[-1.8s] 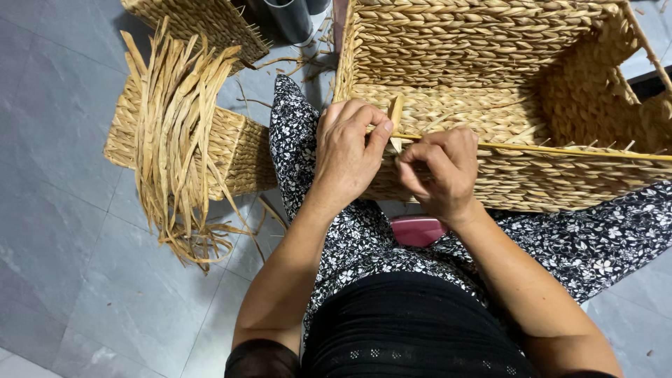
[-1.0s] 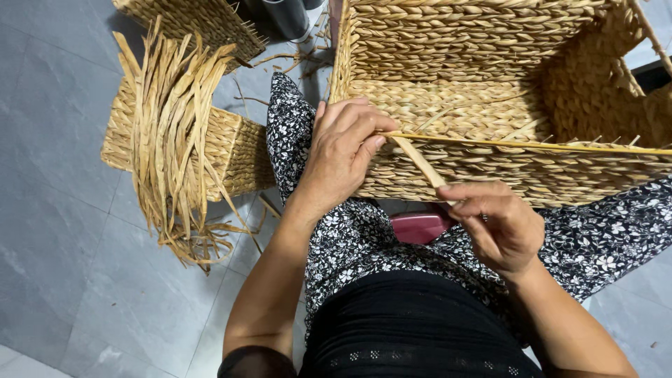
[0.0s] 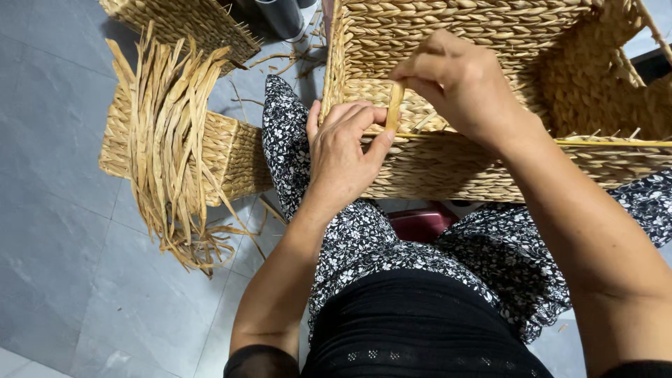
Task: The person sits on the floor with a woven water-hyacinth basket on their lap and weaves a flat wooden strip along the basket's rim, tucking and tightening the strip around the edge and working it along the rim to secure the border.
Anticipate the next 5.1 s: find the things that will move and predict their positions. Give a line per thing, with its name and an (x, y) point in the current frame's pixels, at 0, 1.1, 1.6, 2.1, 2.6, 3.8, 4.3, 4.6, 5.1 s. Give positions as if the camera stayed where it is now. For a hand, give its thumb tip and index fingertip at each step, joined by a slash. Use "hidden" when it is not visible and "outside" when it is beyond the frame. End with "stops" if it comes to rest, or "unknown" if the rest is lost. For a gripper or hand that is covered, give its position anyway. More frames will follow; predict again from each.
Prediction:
large rectangular woven basket: (491, 92) (488, 100) (494, 98) (502, 109) (506, 110) (519, 111) (512, 112) (517, 114) (519, 119)
short flat water-hyacinth strip: (395, 103) (402, 110) (411, 124) (418, 140) (425, 175) (425, 128) (419, 136) (422, 135) (427, 143)
left hand: (393, 129)/(387, 126) (401, 144)/(385, 135) (394, 133)/(388, 131) (405, 130)/(392, 134) (397, 147)/(416, 142) (424, 149)/(415, 143) (415, 152)/(409, 139) (419, 142)/(411, 142) (425, 139)/(413, 145)
right hand: (405, 83)/(398, 73) (409, 96)/(404, 91) (434, 114)/(434, 102) (433, 165)/(438, 167) (432, 211)/(436, 212) (437, 113)/(432, 106) (430, 123)/(426, 119) (441, 129)/(438, 120) (434, 169)/(442, 164)

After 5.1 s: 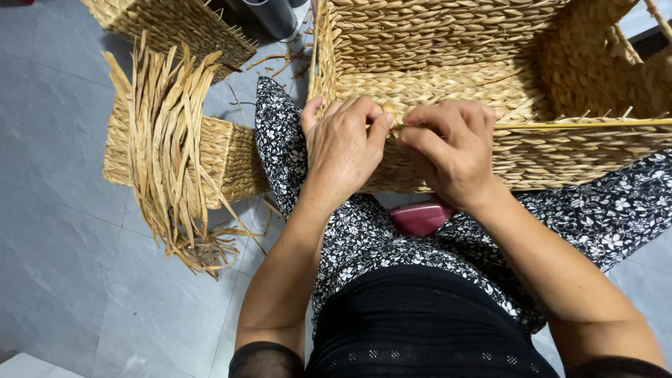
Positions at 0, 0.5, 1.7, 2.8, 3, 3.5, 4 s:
large rectangular woven basket: (485, 84) (483, 91) (511, 88) (498, 87) (499, 93) (505, 99) (524, 111)
short flat water-hyacinth strip: (392, 118) (416, 147) (417, 106) (410, 117) (414, 124) (424, 133) (443, 162)
left hand: (390, 114)/(379, 122) (386, 135)/(396, 127) (407, 120)/(403, 121) (416, 135)/(403, 124) (411, 138)/(403, 128) (411, 122)/(404, 129) (419, 150)/(429, 145)
right hand: (401, 144)/(406, 138) (452, 168)/(453, 168) (431, 99)/(422, 80) (422, 108)/(422, 98) (427, 118)/(426, 111) (445, 154)/(443, 144) (451, 175)/(461, 176)

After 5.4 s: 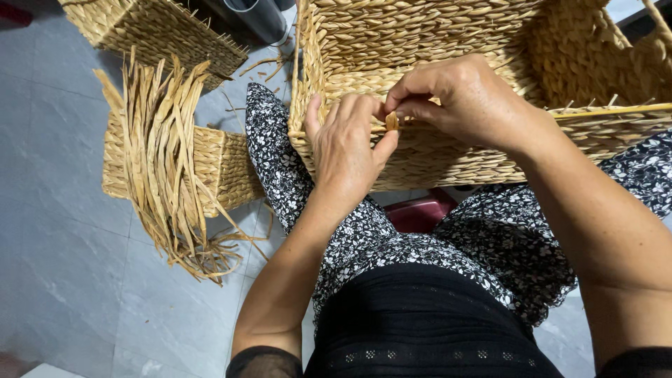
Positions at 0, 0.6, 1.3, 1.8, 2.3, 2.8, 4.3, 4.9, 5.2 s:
large rectangular woven basket: (472, 79) (475, 77) (476, 88) (491, 98) (513, 68) outside outside outside outside
short flat water-hyacinth strip: (392, 121) (394, 120) (405, 127) (415, 142) (419, 130) (461, 127) (391, 45) (448, 43) (433, 59)
long flat water-hyacinth strip: hidden hidden hidden hidden hidden hidden hidden (589, 38) (538, 56)
left hand: (395, 131)/(378, 112) (395, 133)/(385, 123) (393, 124)/(387, 127) (404, 134)/(395, 130) (413, 138)/(415, 127) (448, 125)/(466, 112) (394, 40)/(398, 32) (425, 43)/(442, 29) (389, 54)/(408, 23)
right hand: (400, 112)/(390, 100) (407, 111)/(405, 102) (418, 129)/(416, 113) (425, 154)/(432, 151) (435, 127)/(444, 121) outside outside (619, 43)/(618, 29) (556, 58)/(564, 39)

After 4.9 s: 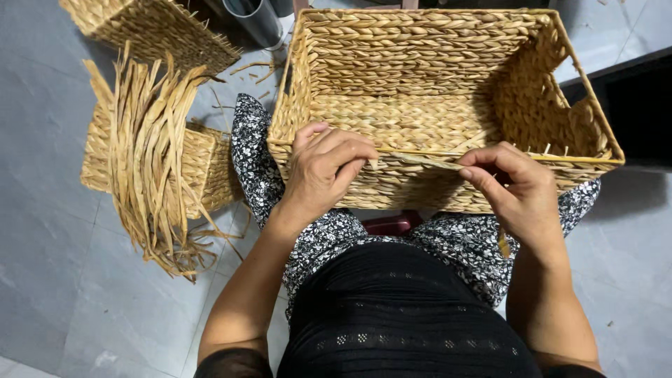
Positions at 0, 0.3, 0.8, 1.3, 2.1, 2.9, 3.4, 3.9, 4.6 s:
large rectangular woven basket: (436, 110) (420, 121) (416, 125) (414, 133) (403, 140) (403, 138) (405, 145) stops
short flat water-hyacinth strip: (374, 162) (366, 168) (364, 175) (360, 168) (358, 159) hidden hidden hidden hidden
long flat water-hyacinth strip: (454, 166) (427, 170) (418, 170) (449, 195) (392, 216) (358, 67) (373, 87) (386, 105) (368, 101)
left hand: (362, 158)/(371, 155) (341, 160)/(352, 147) (358, 160)/(355, 152) (355, 169)/(356, 163) (351, 166)/(346, 162) (348, 172)/(341, 171) stops
right hand: (467, 173)/(467, 165) (437, 174)/(440, 165) (422, 175)/(425, 164) (363, 170)/(371, 164) (389, 216)/(386, 199) (355, 18)/(361, 26) unknown

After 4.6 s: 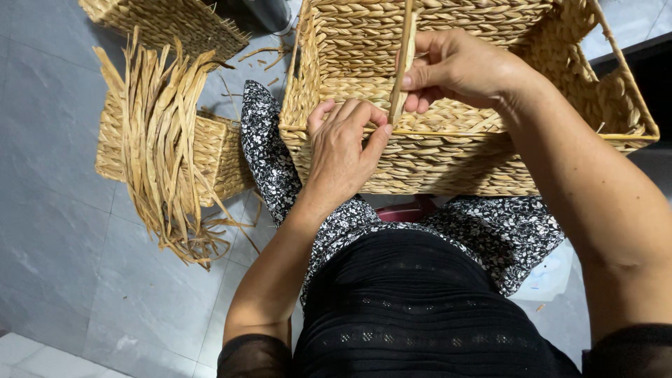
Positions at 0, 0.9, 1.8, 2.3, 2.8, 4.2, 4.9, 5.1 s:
large rectangular woven basket: (456, 92) (455, 86) (395, 118) (417, 128) (439, 103) (450, 116) (453, 121) (453, 123)
long flat water-hyacinth strip: (405, 47) (411, 43) (377, 93) (470, 219) (525, 201) (440, 67) (433, 88) (428, 89)
left hand: (388, 126)/(379, 124) (383, 140)/(379, 118) (385, 131)/(379, 132) (391, 135)/(387, 144) (391, 132)/(382, 125) (396, 151)/(399, 146) (402, 162)/(392, 153) (400, 165)/(392, 151)
right hand: (403, 70)/(398, 71) (392, 94)/(388, 86) (388, 142)/(398, 143) (463, 217)/(464, 177) (490, 192)/(475, 187) (477, 5)/(474, 30) (460, 28)/(445, 54) (453, 32)/(436, 59)

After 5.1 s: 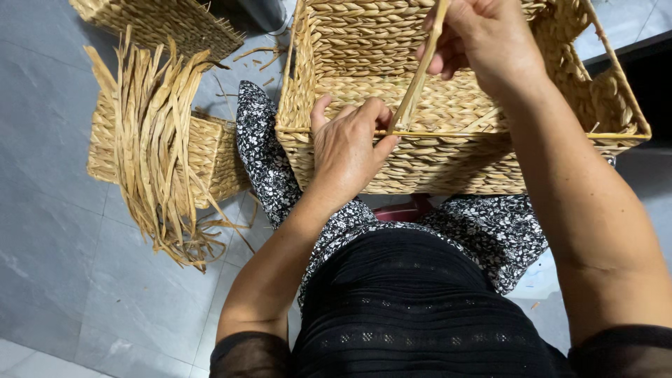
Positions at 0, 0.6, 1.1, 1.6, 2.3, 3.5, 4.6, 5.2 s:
large rectangular woven basket: (452, 92) (451, 88) (461, 88) (471, 86) (469, 97) (482, 97) (471, 90) (467, 93)
long flat water-hyacinth strip: (425, 58) (405, 85) (436, 207) (459, 234) (436, 272) (475, 50) (439, 43) (422, 55)
left hand: (397, 139)/(388, 124) (387, 117)/(382, 125) (399, 117)/(388, 122) (403, 117)/(393, 117) (393, 137)/(407, 127) (413, 131)/(406, 128) (410, 138)/(399, 120) (409, 141)/(396, 124)
right hand: outside/(434, 25) (427, 131)/(428, 115) (493, 285)/(489, 290) (415, 197)/(410, 181) (404, 246)/(396, 233) (490, 13)/(466, 35) (445, 43)/(435, 51) (426, 57)/(420, 74)

